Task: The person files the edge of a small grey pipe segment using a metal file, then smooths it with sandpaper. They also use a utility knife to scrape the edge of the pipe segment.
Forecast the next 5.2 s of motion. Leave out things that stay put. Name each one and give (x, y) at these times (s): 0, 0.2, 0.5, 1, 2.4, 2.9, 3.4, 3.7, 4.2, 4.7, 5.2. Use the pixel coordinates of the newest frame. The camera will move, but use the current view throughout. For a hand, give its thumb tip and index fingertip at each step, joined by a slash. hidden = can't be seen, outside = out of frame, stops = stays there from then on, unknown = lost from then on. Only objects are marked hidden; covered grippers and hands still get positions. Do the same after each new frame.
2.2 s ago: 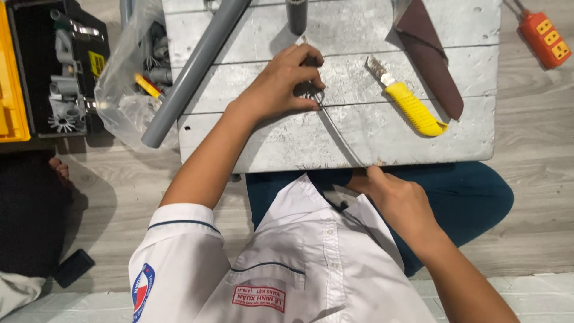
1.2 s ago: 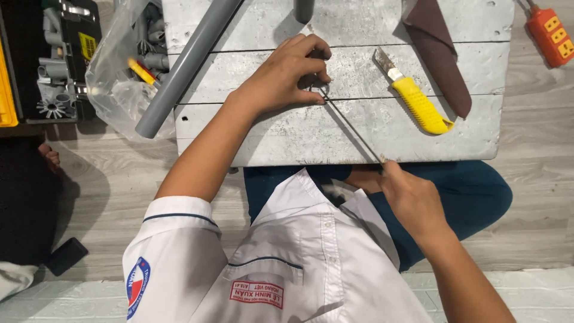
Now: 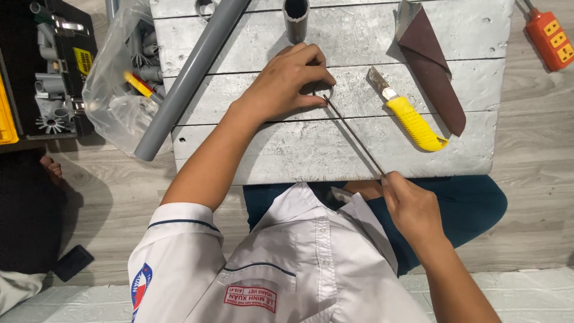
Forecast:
small grey pipe ring: (323, 92) (323, 90) (324, 92) (322, 90) (328, 88) (338, 92) (342, 91) (348, 96) (350, 105) (347, 92) (345, 105)
flat metal file with black handle: (357, 139) (357, 138) (359, 136) (352, 134) (434, 65) stops
folded maroon sandpaper sheet: (431, 70) (431, 70) (431, 70) (431, 70) (430, 36) (366, 29) (368, 45) (376, 44) (393, 26) (443, 37) (382, 88)
left hand: (323, 106)/(328, 85) (321, 102)/(328, 84) (322, 104)/(329, 85) (320, 103)/(325, 84) (321, 112)/(334, 76) (342, 114)/(340, 82) (355, 113)/(346, 88) (358, 116)/(351, 93) (356, 127)/(359, 93) (346, 114)/(353, 60) (347, 117)/(340, 113)
right hand: (385, 188)/(390, 183) (385, 187)/(389, 183) (390, 188)/(394, 183) (377, 182)/(385, 181) (434, 64)/(447, 45) (358, 69)/(370, 52) (360, 85)/(359, 68) (364, 79)/(366, 55) (379, 60)/(393, 50) (424, 66)/(412, 50) (361, 110)/(383, 95)

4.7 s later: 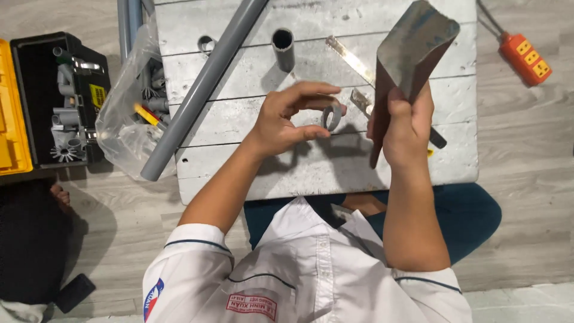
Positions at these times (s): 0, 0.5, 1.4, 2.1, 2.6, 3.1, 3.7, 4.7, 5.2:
small grey pipe ring: (332, 116) (331, 127) (315, 108) (314, 104) (316, 103) (314, 100) stops
flat metal file with black handle: (370, 76) (370, 76) (370, 76) (370, 76) (381, 87) (383, 88) (347, 127) (389, 112) (367, 110)
folded maroon sandpaper sheet: (408, 67) (362, 111) (416, 83) (400, 86) (399, 81) stops
yellow utility knife: (367, 107) (367, 107) (367, 107) (386, 137) (387, 139) (387, 139) (387, 139) (364, 203) (360, 229)
left hand: (333, 134)/(335, 89) (333, 137)/(328, 134) (316, 123)/(320, 102) (309, 116)/(319, 96) (308, 116)/(320, 95) (310, 113)/(318, 92) (310, 109)/(310, 91) (344, 207)/(353, 202) (335, 230)/(351, 215)
right hand: (396, 91)/(385, 78) (345, 130)/(364, 116) (450, 121)/(456, 121) (399, 126)/(404, 116) (400, 113)/(406, 94) (414, 123)/(415, 120) (352, 167)/(377, 162) (379, 154)/(391, 165) (387, 143)/(394, 127)

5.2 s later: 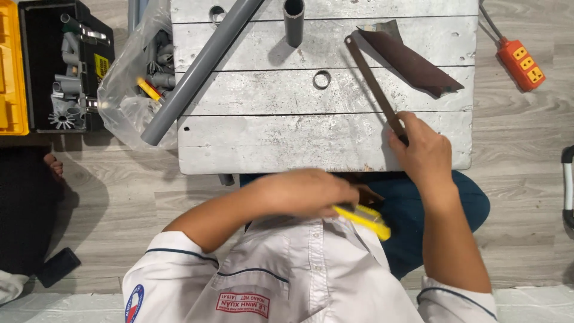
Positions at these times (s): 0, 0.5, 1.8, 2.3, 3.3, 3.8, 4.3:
small grey pipe ring: (321, 80) (321, 80) (329, 102) (324, 95) stops
flat metal file with black handle: (378, 92) (430, 65) (387, 143) (353, 133) (344, 126) stops
yellow utility knife: (359, 216) (391, 113) (397, 98) stops
left hand: (333, 216)/(351, 202) (371, 115)/(379, 106) (322, 121)/(334, 94) (317, 112)/(329, 82) (320, 109)/(324, 88) stops
right hand: (391, 131)/(400, 115) (417, 120)/(432, 112) (381, 169)/(385, 183) (369, 173)/(373, 174) (361, 170)/(365, 168) stops

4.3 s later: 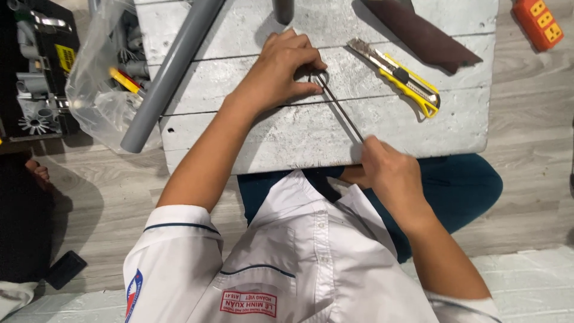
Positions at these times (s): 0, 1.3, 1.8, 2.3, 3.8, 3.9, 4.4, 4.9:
small grey pipe ring: (318, 79) (321, 87) (311, 57) (324, 81) (303, 66) (315, 73) (332, 94) (336, 90)
flat metal file with black handle: (344, 113) (340, 51) stops
folded maroon sandpaper sheet: (422, 37) (422, 37) (418, 14) (346, 7) (403, 73) (397, 79) (352, 88) (354, 92)
left hand: (316, 93)/(320, 70) (320, 112)/(319, 81) (313, 78)/(310, 42) (327, 100)/(322, 66) (298, 55)/(301, 46) (313, 67)/(309, 54) (334, 94)/(319, 88) (337, 95)/(328, 91)
right hand: (368, 154)/(371, 153) (348, 102)/(364, 80) (411, 33)/(429, 13) (348, 37)/(348, 19) (383, 79)/(405, 56) (378, 82)/(398, 60) (358, 110)/(360, 81) (353, 91)/(351, 79)

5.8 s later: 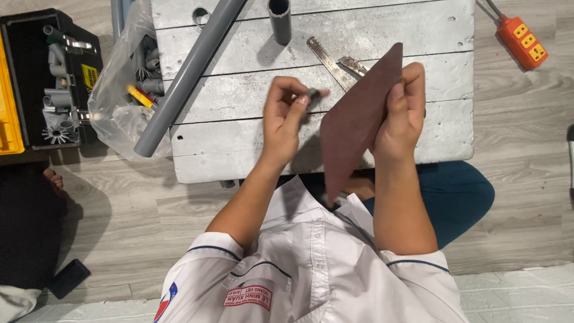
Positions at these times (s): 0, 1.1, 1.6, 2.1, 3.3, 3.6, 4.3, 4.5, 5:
small grey pipe ring: (312, 97) (317, 97) (331, 110) hidden (316, 97) (312, 105) (332, 115) (338, 118) (330, 121)
folded maroon sandpaper sheet: (359, 121) (395, 81) (363, 85) (364, 118) (359, 113) (361, 108) (378, 118) (391, 93) (380, 119)
left hand: (303, 96)/(305, 92) (319, 108)/(316, 85) (334, 119)/(322, 98) (328, 127)/(319, 107) (328, 117)/(303, 100) (316, 110)/(302, 96) (343, 126)/(338, 118) (339, 132)/(336, 126) (336, 137)/(335, 130)
right hand: (400, 84)/(389, 90) (365, 103)/(374, 80) (345, 121)/(332, 131) (331, 136)/(326, 120) (367, 138)/(365, 107) (336, 138)/(343, 116) (345, 143)/(353, 116) (359, 117)/(358, 87) (346, 143)/(346, 101)

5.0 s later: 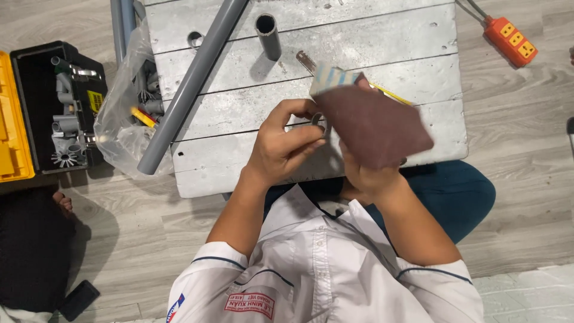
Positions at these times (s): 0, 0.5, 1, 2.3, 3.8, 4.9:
small grey pipe ring: (319, 125) (326, 127) (320, 137) hidden hidden (304, 131)
folded maroon sandpaper sheet: (370, 121) (359, 90) (361, 123) (333, 150) (358, 138) (394, 77)
left hand: (326, 139)/(325, 133) (327, 144)/(329, 138) (315, 140)/(320, 141) (313, 154)/(322, 143) (309, 154)/(319, 152) (297, 144)/(308, 148)
right hand: (339, 146)/(336, 106) (352, 122)/(344, 116) (332, 149)/(338, 130) (315, 150)/(307, 141) (334, 140)/(330, 116) (376, 114)/(398, 89)

